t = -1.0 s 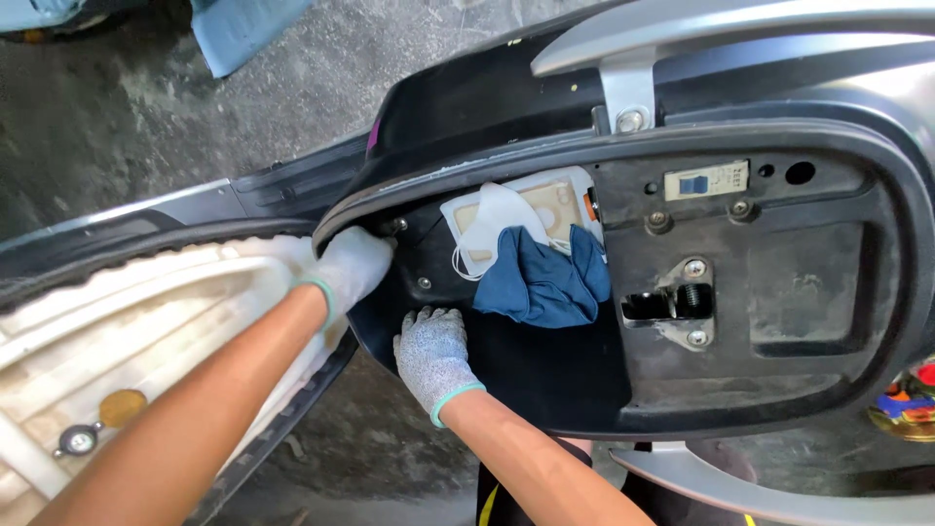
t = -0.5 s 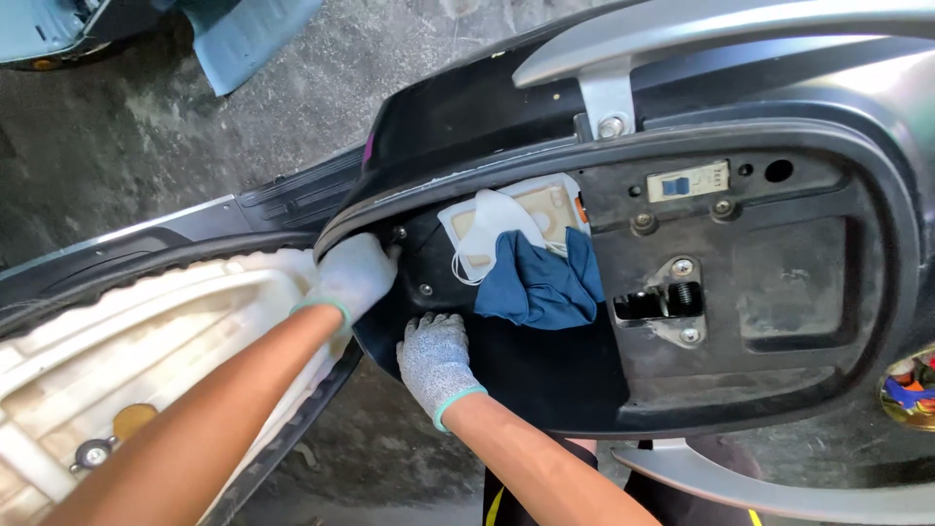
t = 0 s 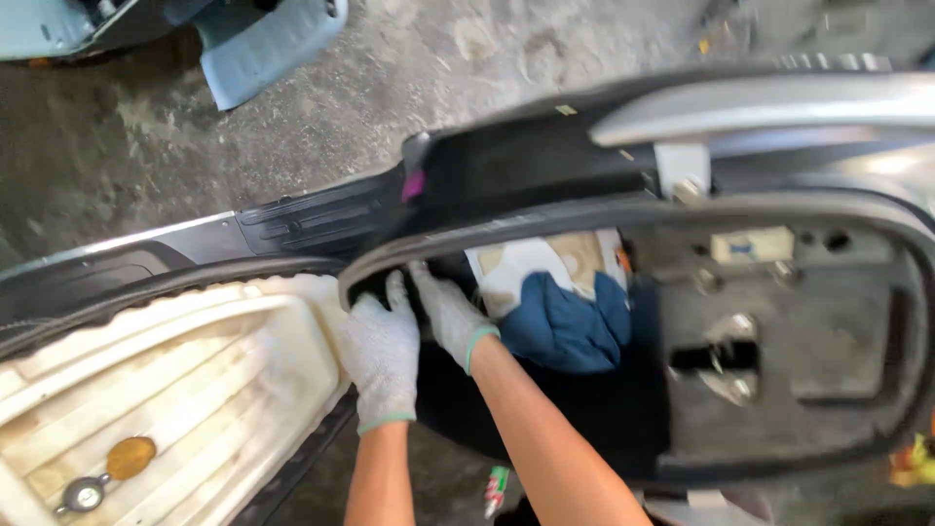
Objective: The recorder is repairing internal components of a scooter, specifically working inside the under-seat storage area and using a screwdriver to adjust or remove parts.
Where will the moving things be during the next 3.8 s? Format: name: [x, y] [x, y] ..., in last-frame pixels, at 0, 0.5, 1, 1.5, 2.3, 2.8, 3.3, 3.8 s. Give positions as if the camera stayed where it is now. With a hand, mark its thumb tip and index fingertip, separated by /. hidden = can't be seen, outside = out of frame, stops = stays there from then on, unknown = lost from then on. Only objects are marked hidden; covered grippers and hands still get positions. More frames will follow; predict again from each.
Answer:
left hand: [395, 273]/[378, 301] [407, 278]/[409, 306] [429, 286]/[428, 293] [392, 265]/[408, 302] [396, 305]/[394, 298] [418, 303]/[398, 314] [425, 312]/[421, 321] [400, 323]/[398, 312]
right hand: [424, 270]/[418, 288] [414, 279]/[423, 279] [408, 325]/[395, 296] [431, 279]/[437, 275] [427, 269]/[409, 282] [423, 274]/[416, 290] [406, 283]/[396, 292] [418, 280]/[402, 286]

